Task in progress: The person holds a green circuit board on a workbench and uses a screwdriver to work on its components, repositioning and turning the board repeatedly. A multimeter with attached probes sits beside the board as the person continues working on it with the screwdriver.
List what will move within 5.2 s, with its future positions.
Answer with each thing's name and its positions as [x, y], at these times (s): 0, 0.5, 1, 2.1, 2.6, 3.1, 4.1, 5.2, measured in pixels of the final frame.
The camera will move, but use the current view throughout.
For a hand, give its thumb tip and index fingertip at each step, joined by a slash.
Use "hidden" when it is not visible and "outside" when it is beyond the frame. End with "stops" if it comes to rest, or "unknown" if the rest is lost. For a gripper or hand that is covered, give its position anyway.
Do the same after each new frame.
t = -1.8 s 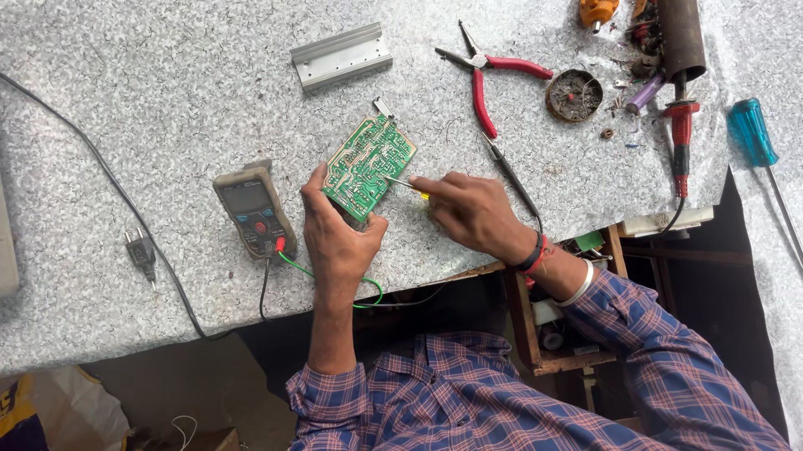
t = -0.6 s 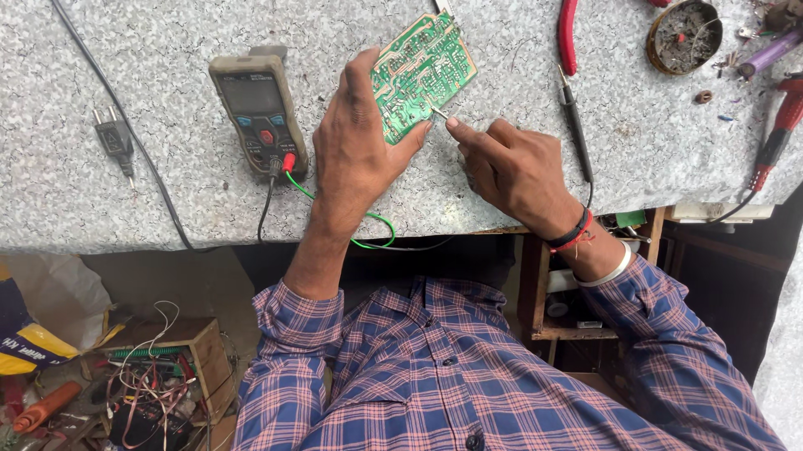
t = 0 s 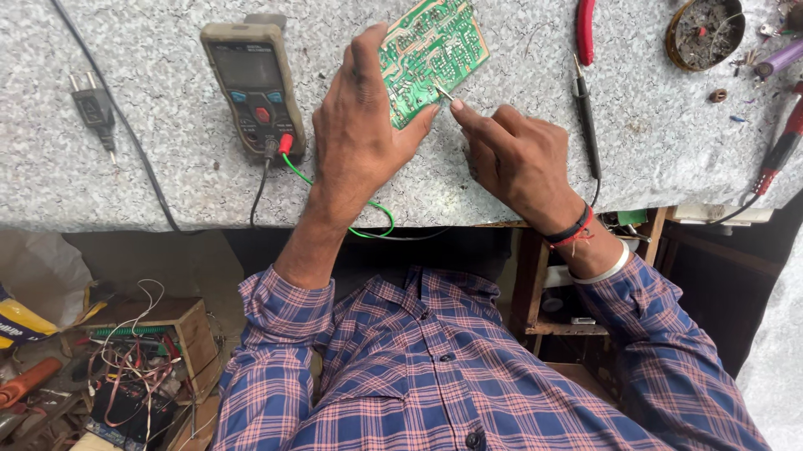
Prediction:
green circuit board: [429, 56] [430, 57] [431, 56] [421, 56] [415, 55] stops
small yellow-handled screwdriver: [449, 99] [450, 104] [451, 108] [444, 104] [438, 100] [437, 100] [437, 96] [437, 87]
left hand: [436, 108]/[382, 29] [436, 113]/[383, 31] [435, 110]/[381, 33] [427, 109]/[373, 30] [424, 105]/[371, 34] stops
right hand: [473, 136]/[454, 107] [474, 142]/[455, 114] [474, 143]/[455, 117] [466, 142]/[447, 113] [460, 136]/[441, 108] [459, 135]/[442, 110] [460, 125]/[439, 103] [465, 110]/[440, 94]

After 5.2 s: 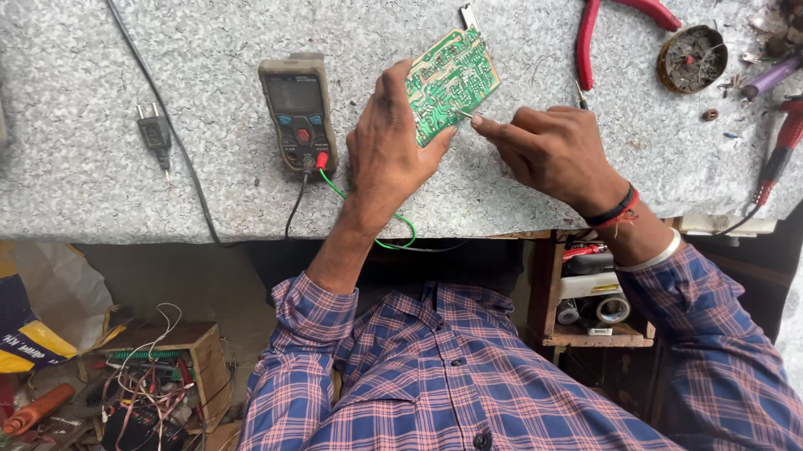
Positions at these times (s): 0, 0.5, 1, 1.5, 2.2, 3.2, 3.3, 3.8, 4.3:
green circuit board: [449, 85] [449, 87] [452, 87] [455, 91] [456, 99] [451, 106] [451, 105] [452, 105] [454, 126]
small yellow-handled screwdriver: [469, 116] [466, 117] [471, 116] [464, 120] [516, 131] [478, 168] [476, 164] [476, 173] [519, 135]
left hand: [452, 132]/[408, 62] [452, 133]/[409, 64] [454, 137]/[412, 65] [457, 137]/[416, 68] [458, 146]/[417, 77] [448, 153]/[409, 80] [446, 160]/[407, 81] [450, 152]/[411, 81] [448, 170]/[419, 96]
right hand: [496, 139]/[473, 123] [492, 139]/[470, 123] [497, 140]/[476, 123] [494, 143]/[471, 127] [487, 147]/[494, 93] [474, 170]/[452, 129] [474, 172]/[453, 117] [476, 181]/[455, 138] [482, 143]/[502, 91]

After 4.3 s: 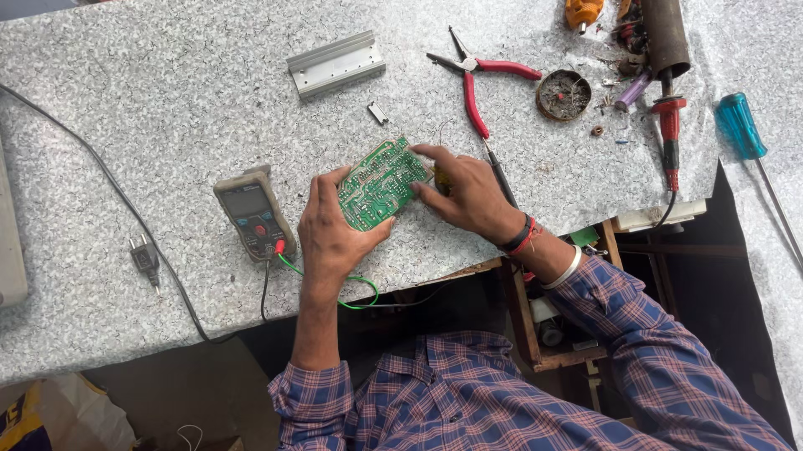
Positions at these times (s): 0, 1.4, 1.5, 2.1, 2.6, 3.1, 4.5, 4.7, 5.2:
small yellow-handled screwdriver: [439, 175] [439, 175] [439, 179] [438, 177] [439, 175] [425, 208] [420, 207] stops
left hand: [392, 222]/[345, 169] [388, 212]/[335, 159] [389, 212]/[335, 159] [390, 213]/[333, 159] [397, 222]/[346, 161] [400, 230]/[351, 172] [371, 216]/[340, 168] [376, 218]/[343, 169] [382, 219]/[343, 167]
right hand: [412, 191]/[412, 146] [418, 190]/[417, 155] [417, 191]/[416, 156] [415, 191]/[417, 157] [418, 185]/[419, 149] [412, 225]/[396, 188] [411, 222]/[393, 194] stops

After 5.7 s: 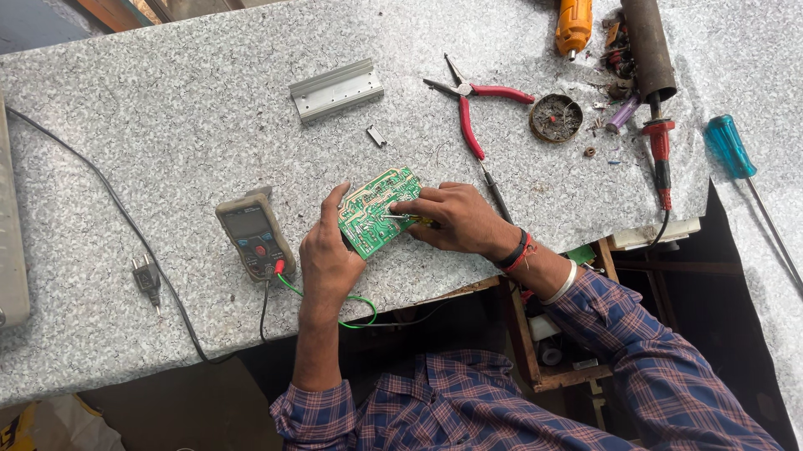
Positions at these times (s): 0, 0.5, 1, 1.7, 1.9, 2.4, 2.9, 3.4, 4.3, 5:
left hand: [375, 234]/[343, 182] [385, 245]/[344, 178] stops

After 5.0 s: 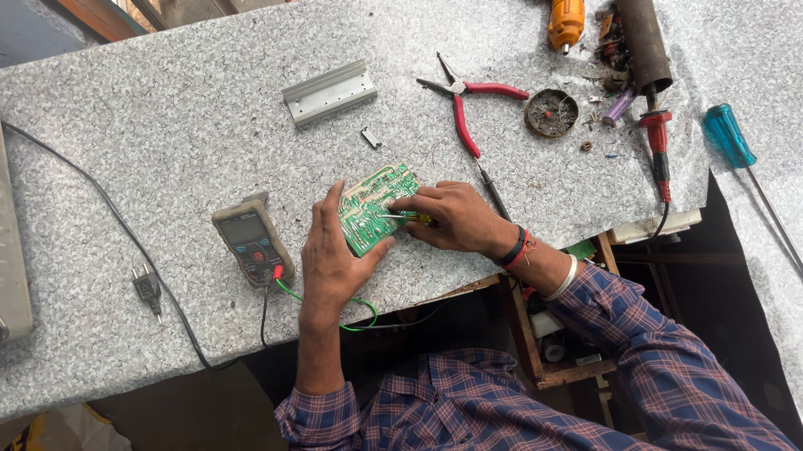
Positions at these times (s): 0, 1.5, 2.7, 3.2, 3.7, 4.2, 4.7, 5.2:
green circuit board: [379, 208] [367, 192] stops
small yellow-handled screwdriver: [419, 218] [389, 208] [393, 211] [387, 207] stops
left hand: [395, 242]/[340, 181] [385, 227]/[326, 181] stops

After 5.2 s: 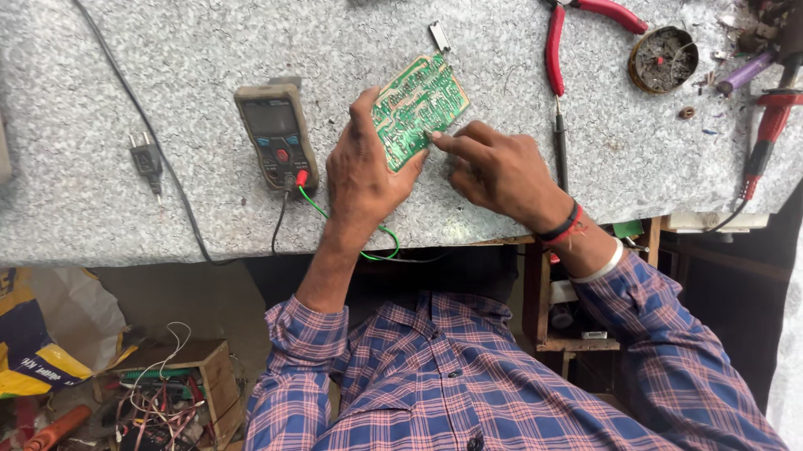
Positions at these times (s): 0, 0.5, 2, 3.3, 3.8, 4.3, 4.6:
small yellow-handled screwdriver: [429, 135] [435, 141] [470, 169] [476, 137] [479, 137] [474, 136] [482, 133]
right hand: [457, 172]/[436, 138] [456, 177]/[437, 144] [463, 178]/[442, 149] [465, 151]/[442, 140] [464, 151]/[450, 143] [470, 153]/[443, 148] [472, 148]/[451, 141]

